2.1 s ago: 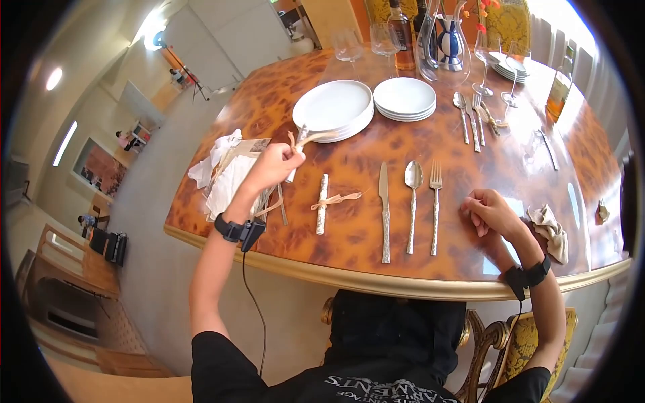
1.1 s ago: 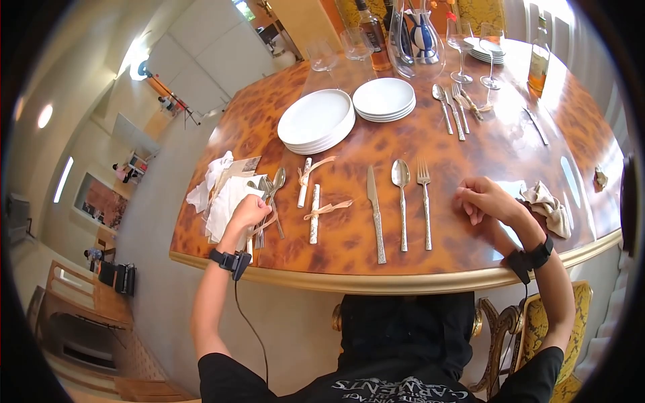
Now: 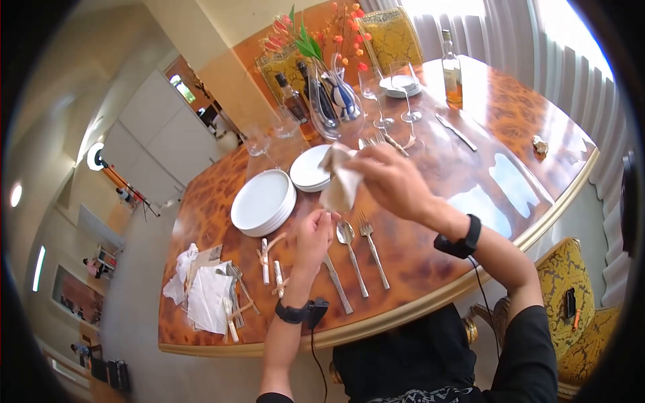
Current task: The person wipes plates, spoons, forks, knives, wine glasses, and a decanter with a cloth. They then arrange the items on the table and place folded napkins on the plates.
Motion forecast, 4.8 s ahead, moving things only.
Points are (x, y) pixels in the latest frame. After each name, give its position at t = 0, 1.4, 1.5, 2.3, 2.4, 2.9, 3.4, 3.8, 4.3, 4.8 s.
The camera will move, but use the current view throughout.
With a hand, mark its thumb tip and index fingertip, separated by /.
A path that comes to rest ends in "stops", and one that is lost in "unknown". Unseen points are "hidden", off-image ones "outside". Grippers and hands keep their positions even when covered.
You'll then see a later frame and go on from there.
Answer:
beige wiping cloth: (341, 179) (325, 165) (327, 169) (346, 162) (320, 196) (347, 166) (329, 203) (352, 181) (330, 227) (331, 217)
silver spoon: hidden (326, 182) (327, 184) (330, 201) (329, 200) (321, 194) hidden hidden hidden hidden
left hand: (328, 214)/(338, 217) (314, 201)/(330, 211) (318, 201)/(333, 212) (329, 214)/(339, 223) (331, 214)/(339, 219) (323, 212)/(333, 233) (325, 216)/(333, 233) (333, 216)/(340, 210) (299, 213)/(309, 204) (297, 212)/(310, 199)
right hand: (370, 176)/(355, 166) (333, 180)/(330, 185) (332, 187)/(331, 192) (353, 188)/(346, 177) (344, 204)/(327, 191) (361, 170)/(349, 155) (335, 199)/(326, 215) (346, 184)/(345, 188) (330, 224)/(328, 227) (334, 212)/(334, 233)

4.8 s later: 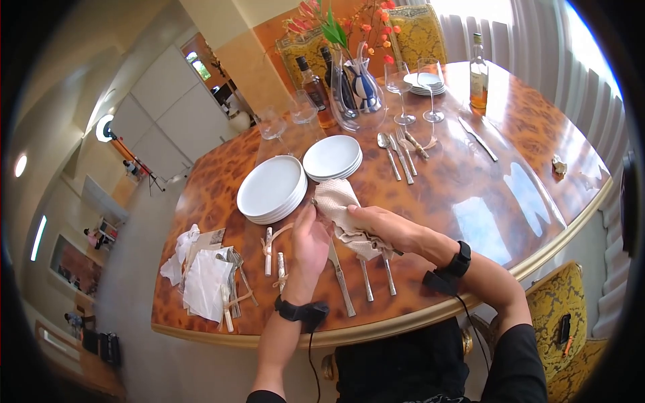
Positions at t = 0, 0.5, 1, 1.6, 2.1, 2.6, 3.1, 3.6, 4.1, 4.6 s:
beige wiping cloth: (346, 216) (345, 224) (348, 211) (341, 224) (339, 189) (338, 177) (343, 239) (335, 246) (420, 270) (467, 254)
silver spoon: hidden (329, 212) (326, 205) (308, 204) (320, 201) (327, 196) (311, 211) (318, 214) (387, 215) (458, 227)
left hand: (309, 206)/(324, 193) (322, 199)/(328, 192) (326, 206)/(332, 193) (300, 199)/(309, 190) (306, 205)/(317, 203) (323, 210)/(326, 211) (298, 208)/(314, 207) (295, 207)/(304, 202) (348, 229)/(371, 216) (345, 234)/(352, 235)
right hand: (349, 211)/(346, 232) (349, 223)/(349, 226) (348, 214)/(347, 229) (345, 228)/(350, 236) (350, 191)/(333, 175) (342, 175)/(331, 177) (344, 232)/(340, 229) (332, 251)/(341, 243) (406, 241)/(402, 257) (463, 247)/(482, 257)

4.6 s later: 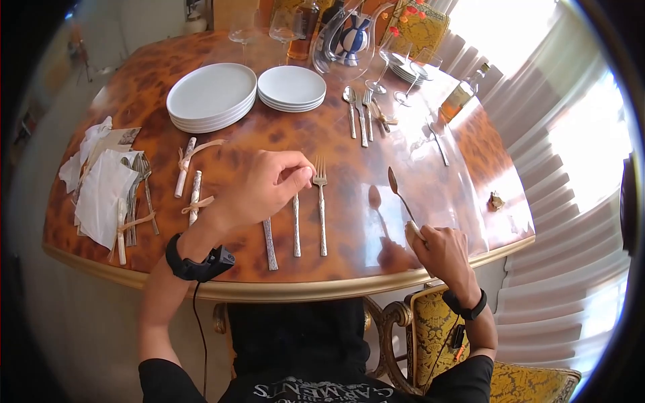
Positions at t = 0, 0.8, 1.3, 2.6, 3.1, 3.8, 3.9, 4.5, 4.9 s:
beige wiping cloth: (414, 238) (420, 217) (395, 159) (392, 149) (400, 101) (376, 79) (371, 82) (355, 93) (367, 109)
silver spoon: (407, 209) (370, 221) stops
silver fork: (149, 195) (149, 195) (149, 195) (149, 178) (332, 128) (352, 91) (364, 81) (353, 86) (355, 106)
left hand: (308, 170)/(309, 175) (244, 135)/(260, 148) (232, 133)/(248, 143) (153, 188)/(151, 199) (319, 142)/(320, 151) (338, 113)/(341, 129) (342, 108)/(349, 123) (335, 115)/(344, 130) (330, 91)/(333, 93)
right hand: (414, 230)/(427, 246) (425, 198)/(419, 201) (402, 141)/(393, 140) (403, 144)/(395, 138) (410, 113)/(413, 95) (391, 84)/(369, 73) (377, 86)/(352, 78) (355, 106)/(346, 88) (361, 116)/(350, 104)

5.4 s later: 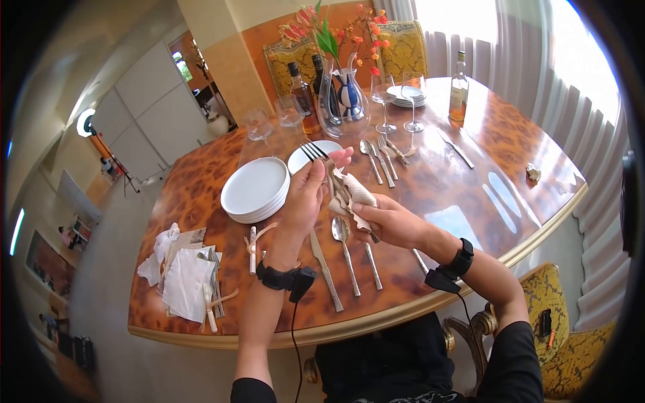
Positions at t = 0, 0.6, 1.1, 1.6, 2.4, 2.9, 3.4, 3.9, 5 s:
beige wiping cloth: (353, 197) (358, 188) (369, 213) (384, 167) (418, 230) (473, 225) (474, 228) (442, 250) (355, 272)
silver fork: (335, 179) (341, 176) (320, 189) (381, 211) (391, 192) (459, 203) (461, 211) (426, 232) (421, 227)
silver fork: (370, 257) (370, 257) (370, 257) (370, 257) (370, 257) (370, 257) (370, 257) (370, 257) (344, 261)
left hand: (318, 159)/(343, 154) (339, 166)/(353, 164) (300, 159)/(326, 160) (377, 184)/(394, 205) (373, 166)/(395, 168) (303, 222)/(313, 224) (264, 219)/(274, 221) (269, 226)/(278, 229) (327, 267)/(315, 271)
right hand: (354, 207)/(347, 214) (352, 198)/(345, 193) (374, 224)/(367, 219) (402, 184)/(395, 164) (416, 216)/(391, 225) (469, 220)/(464, 219) (470, 222)/(467, 223) (437, 235)/(447, 238) (343, 255)/(356, 255)

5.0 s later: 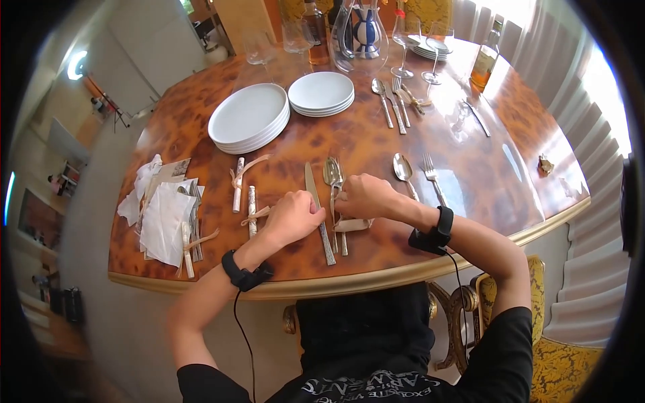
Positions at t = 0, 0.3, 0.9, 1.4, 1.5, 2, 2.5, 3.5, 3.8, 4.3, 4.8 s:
beige wiping cloth: (352, 222) (344, 226) (386, 210) (352, 230) (356, 228) (359, 222) (376, 211) (393, 161) (481, 125) (450, 141) (458, 145)
silver spoon: (333, 204) (325, 205) (322, 211) stops
left hand: (321, 212)/(306, 216) (319, 210)/(308, 213) (279, 207)/(277, 208) (315, 223)/(319, 205) (318, 226)/(323, 206) (323, 227)/(329, 200) (282, 201)/(285, 203) (222, 158)/(226, 159) (219, 156)/(232, 163) (211, 153)/(221, 168) (194, 220)/(184, 222)
right hand: (341, 201)/(355, 202) (335, 205)/(348, 204) (376, 197)/(379, 197) (333, 206)/(330, 199) (340, 202)/(340, 196) (348, 205)/(347, 200) (367, 199)/(363, 191) (386, 147)/(378, 145) (469, 100)/(455, 94) (438, 115)/(439, 127) (447, 120)/(450, 129)

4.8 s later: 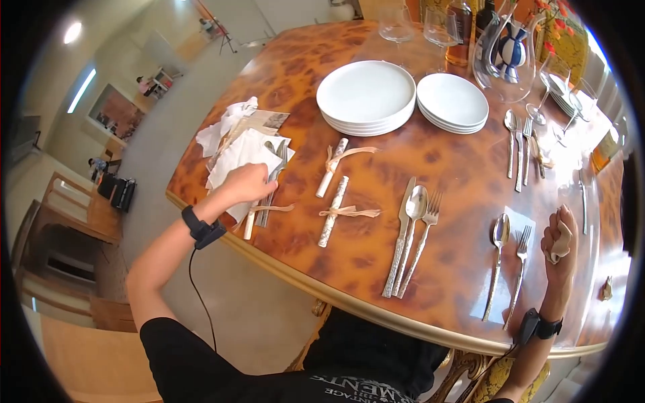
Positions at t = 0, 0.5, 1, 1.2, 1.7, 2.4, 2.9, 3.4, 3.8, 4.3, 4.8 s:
beige wiping cloth: (560, 242) (557, 242) (550, 108) (532, 113) (575, 106) (483, 83) (499, 176) (471, 199) (480, 143) (513, 163) (483, 199)
silver fork: (273, 184) (270, 185) (486, 139) (507, 133) (523, 114) (455, 68) (424, 96) (469, 120) (464, 104) (455, 97) (461, 97)
left hand: (271, 185)/(260, 183) (274, 177)/(266, 184) (480, 153)/(478, 161) (526, 145)/(519, 145) (517, 133)/(517, 146) (470, 80)/(495, 71) (406, 49)/(415, 80) (469, 67)/(490, 129) (483, 104)/(490, 111) (463, 84)/(486, 103) (452, 74)/(473, 107)
right hand: (564, 208)/(562, 221) (562, 206)/(560, 221) (566, 160)/(571, 128) (538, 133)/(533, 107) (591, 112)/(590, 79) (497, 156)/(488, 97) (518, 139)/(512, 123) (490, 152)/(471, 147) (489, 162)/(493, 128) (545, 136)/(546, 111) (503, 190)/(491, 158)

